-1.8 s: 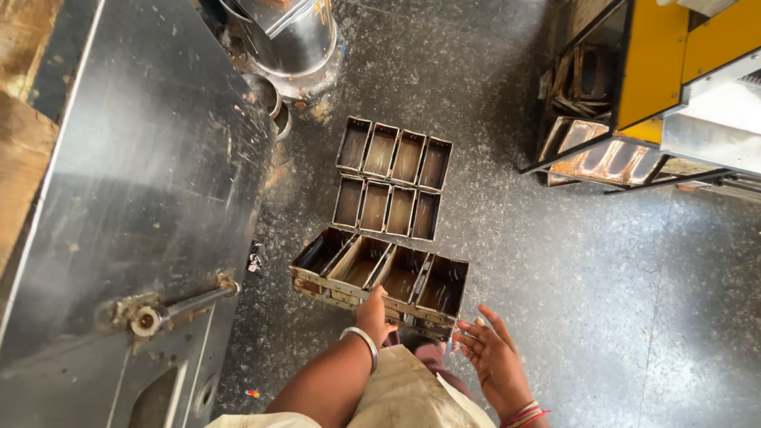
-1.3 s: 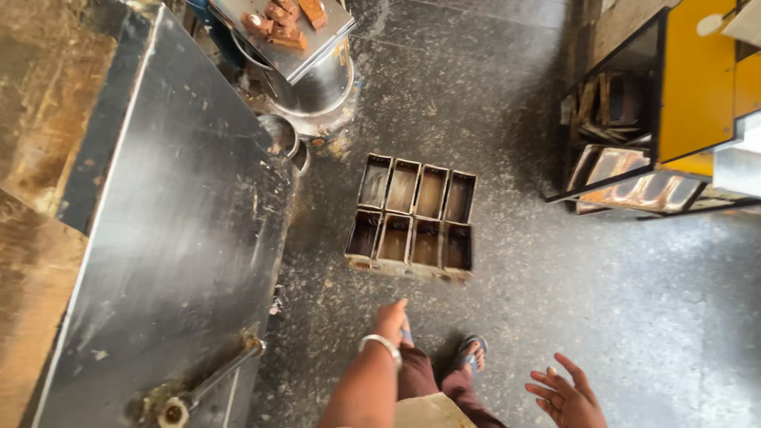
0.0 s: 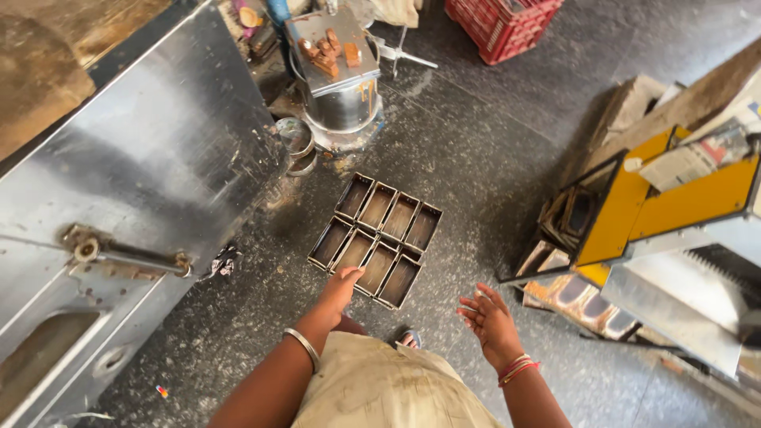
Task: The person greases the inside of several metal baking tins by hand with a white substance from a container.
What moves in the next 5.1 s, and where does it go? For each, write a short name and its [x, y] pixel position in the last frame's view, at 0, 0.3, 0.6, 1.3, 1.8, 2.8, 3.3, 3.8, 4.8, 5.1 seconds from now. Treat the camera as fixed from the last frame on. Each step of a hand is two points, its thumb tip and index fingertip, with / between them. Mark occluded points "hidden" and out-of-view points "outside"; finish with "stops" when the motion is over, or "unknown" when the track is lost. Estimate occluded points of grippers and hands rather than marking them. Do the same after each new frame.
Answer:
left hand: [361, 271]/[359, 272] [343, 263]/[342, 265] [343, 231]/[339, 233] [311, 267]/[313, 268] [340, 266]/[342, 266] [295, 368]/[288, 359] outside outside outside outside
right hand: [480, 297]/[476, 286] [453, 268]/[448, 259] [465, 244]/[463, 237] [466, 182]/[467, 173] [425, 214]/[420, 201] [353, 259]/[341, 242] outside outside outside outside

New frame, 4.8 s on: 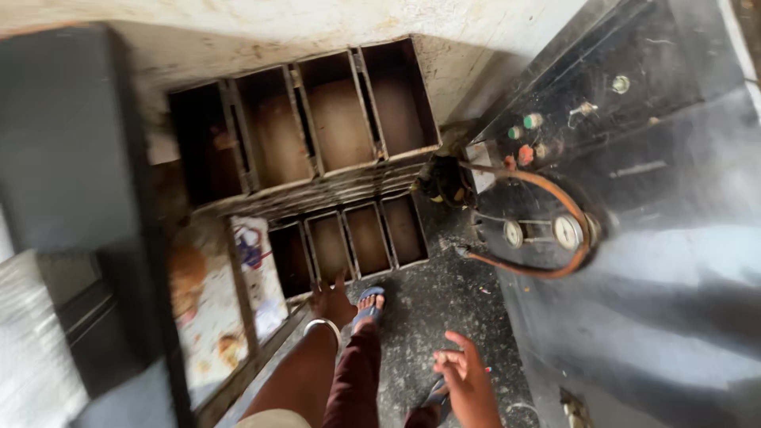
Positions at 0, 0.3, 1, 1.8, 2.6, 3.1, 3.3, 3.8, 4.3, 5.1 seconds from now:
four-compartment metal loaf tin: [348, 245] [327, 232] [545, 307] outside outside outside outside outside outside outside
left hand: [356, 307]/[341, 273] [356, 273]/[352, 263] [575, 336]/[571, 319] unknown
right hand: [442, 358]/[448, 333] [426, 338]/[437, 317] outside outside unknown

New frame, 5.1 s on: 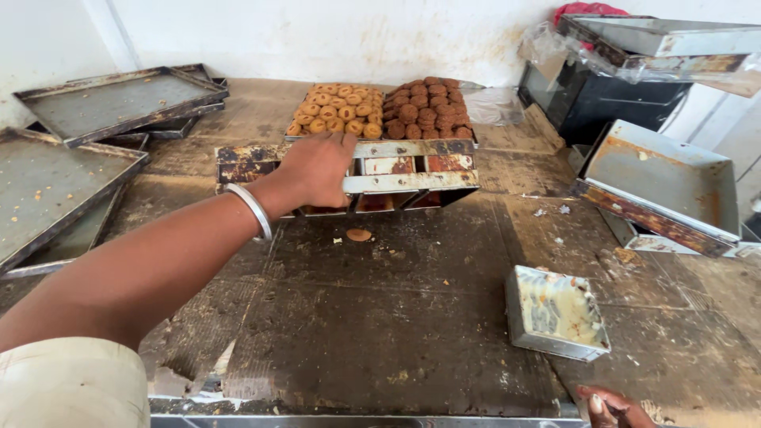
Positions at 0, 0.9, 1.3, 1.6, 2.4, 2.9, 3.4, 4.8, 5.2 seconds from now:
four-compartment metal loaf tin: [351, 176] [321, 229] stops
left hand: [345, 197]/[345, 148] [335, 213]/[350, 153] [348, 203]/[349, 152] [348, 199]/[347, 148] [292, 174]/[294, 139] [274, 173]/[288, 144] [250, 192]/[269, 156] [235, 197]/[247, 154] [238, 188]/[252, 152]
right hand: [588, 389]/[579, 385] [550, 311]/[544, 300] [522, 291]/[530, 307] [557, 273]/[529, 308] [458, 334]/[344, 291] [321, 316]/[292, 269] [574, 297]/[684, 215] [548, 355]/[461, 267] [342, 327]/[238, 288]

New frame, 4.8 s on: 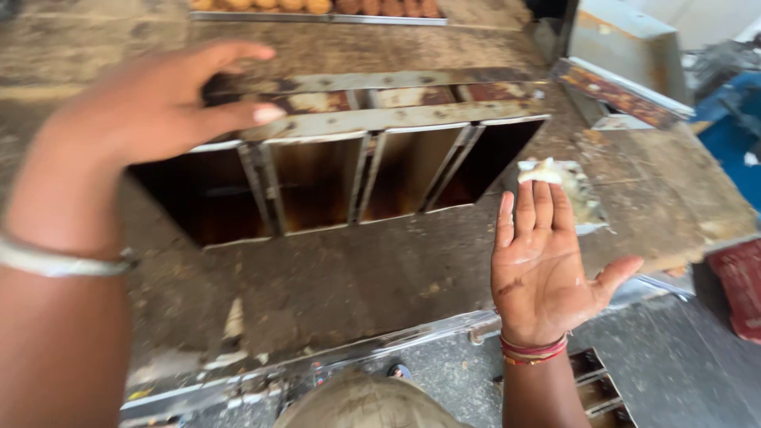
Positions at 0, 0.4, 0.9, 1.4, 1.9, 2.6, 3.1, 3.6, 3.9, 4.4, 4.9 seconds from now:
four-compartment metal loaf tin: [357, 155] [357, 155] [376, 163] [379, 164] [380, 159] [386, 157] [384, 154] [382, 149] [377, 156] [387, 154] [391, 155]
left hand: [267, 122]/[255, 54] [281, 109]/[271, 51] [275, 95]/[268, 57] [281, 106]/[275, 61] [227, 15]/[281, 39] [240, 30]/[290, 44] [265, 62]/[281, 37] [261, 57]/[273, 34] [272, 99]/[277, 53] [284, 109]/[285, 46] [290, 124]/[293, 58]
right hand: [654, 257]/[554, 184] [448, 263]/[309, 240] [184, 219]/[178, 186] [172, 205]/[185, 174] [156, 237]/[192, 188] [159, 256]/[207, 166] [197, 303]/[250, 237] [234, 220]/[271, 151] [250, 207]/[274, 144] [243, 312]/[298, 284] [154, 265]/[231, 248]

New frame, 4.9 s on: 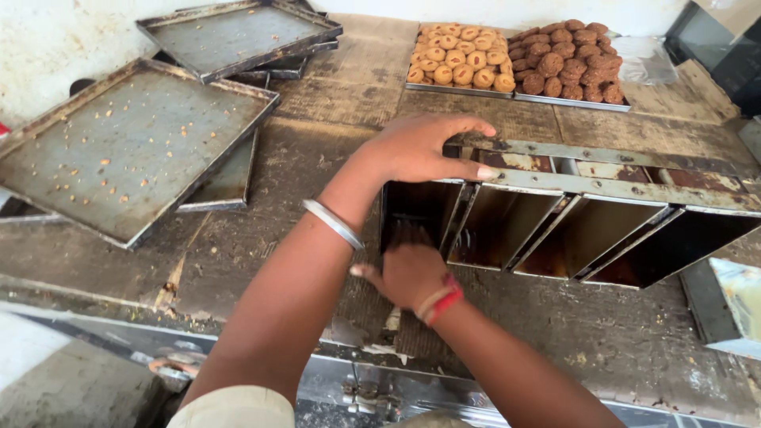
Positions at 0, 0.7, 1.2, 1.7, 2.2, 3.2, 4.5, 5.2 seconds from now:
four-compartment metal loaf tin: [561, 214] [581, 202] [562, 210] [563, 206] [550, 208] [545, 208] [561, 211] [547, 214]
left hand: [485, 180]/[490, 132] [510, 168]/[506, 125] [493, 161]/[488, 130] [491, 154]/[484, 128] [488, 163]/[483, 128] [485, 162]/[477, 128] [490, 162]/[477, 135] [476, 162]/[475, 130]
right hand: [356, 266]/[400, 268] [568, 246]/[592, 237] [551, 240]/[539, 235] [622, 296]/[616, 283] [636, 253]/[634, 232] [633, 300]/[646, 282] [574, 240]/[570, 232] [722, 323]/[689, 326]

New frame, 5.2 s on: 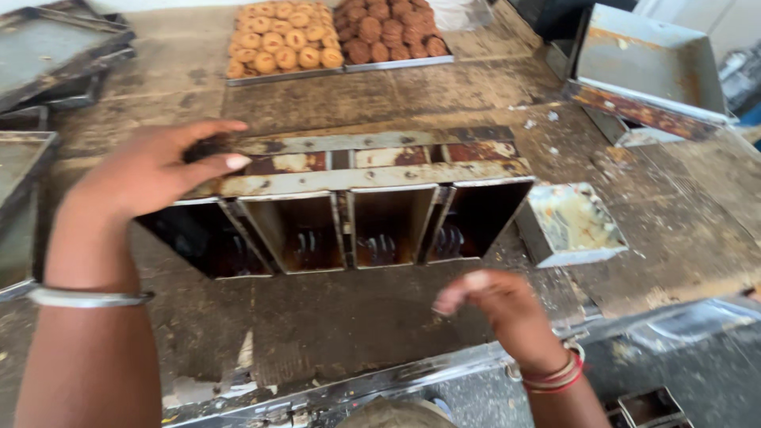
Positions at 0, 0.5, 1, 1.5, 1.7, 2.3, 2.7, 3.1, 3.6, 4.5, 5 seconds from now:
four-compartment metal loaf tin: [341, 202] [316, 212] [309, 217] [286, 220] [274, 217] [309, 219] [304, 210] [296, 211] [300, 211] [308, 219] [308, 215]
left hand: [235, 167]/[238, 127] [275, 162]/[241, 116] [282, 172]/[256, 142] [251, 178]/[236, 151] [246, 178]/[244, 175] [267, 184]/[234, 167] [261, 174]/[233, 154] [258, 170]/[227, 139] [256, 171]/[227, 141] [268, 177]/[239, 145] [265, 176]/[236, 147]
right hand: [484, 276]/[467, 284] [505, 312]/[511, 306] [542, 278]/[551, 263] [554, 276]/[554, 262] [552, 280]/[555, 263] [570, 216]/[559, 237] [513, 211]/[537, 187] [488, 276]/[525, 229] [603, 279]/[562, 256] [498, 284]/[535, 248] [521, 257]/[571, 244]

